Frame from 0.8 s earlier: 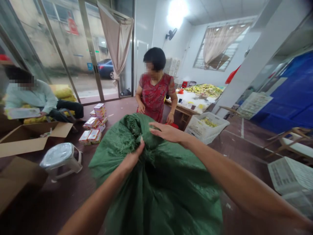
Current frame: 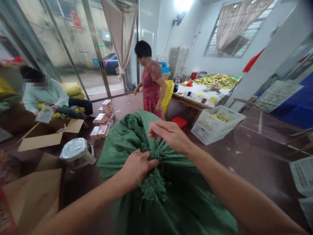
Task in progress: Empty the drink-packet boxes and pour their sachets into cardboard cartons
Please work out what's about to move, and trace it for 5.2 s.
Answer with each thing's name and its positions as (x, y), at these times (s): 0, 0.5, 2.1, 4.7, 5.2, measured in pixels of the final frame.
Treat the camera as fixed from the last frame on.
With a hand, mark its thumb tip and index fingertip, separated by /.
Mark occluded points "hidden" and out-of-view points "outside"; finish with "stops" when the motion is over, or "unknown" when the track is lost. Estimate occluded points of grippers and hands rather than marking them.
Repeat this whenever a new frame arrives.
large green woven sack: (159, 176) (159, 170) stops
left hand: (151, 169)/(153, 169) (155, 157)/(154, 161) (160, 164)/(165, 159) (169, 153)/(164, 134) (166, 143)/(164, 146)
right hand: (145, 133)/(148, 145) (147, 141)/(152, 139) (159, 129)/(163, 132) (161, 148)/(166, 155) (160, 139)/(157, 140)

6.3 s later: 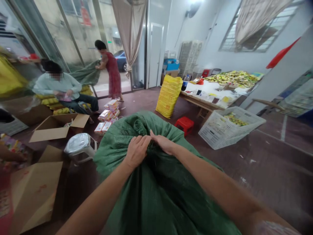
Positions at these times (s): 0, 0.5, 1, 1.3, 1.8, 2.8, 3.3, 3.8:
large green woven sack: (156, 175) (157, 168) (150, 163) (158, 182) (158, 184) (156, 178) (156, 175) (158, 179)
left hand: (143, 144)/(150, 139) (145, 148)/(147, 145) (137, 152)/(139, 153) (142, 159)/(135, 158) (152, 155)/(155, 166) (155, 164)/(157, 166) (160, 146)/(160, 154) (164, 168)/(163, 173)
right hand: (146, 131)/(144, 144) (146, 140)/(149, 145) (148, 151)/(150, 150) (145, 144)/(150, 149) (146, 139)/(152, 145) (153, 154)/(158, 148) (159, 128)/(163, 134) (160, 142)/(163, 147)

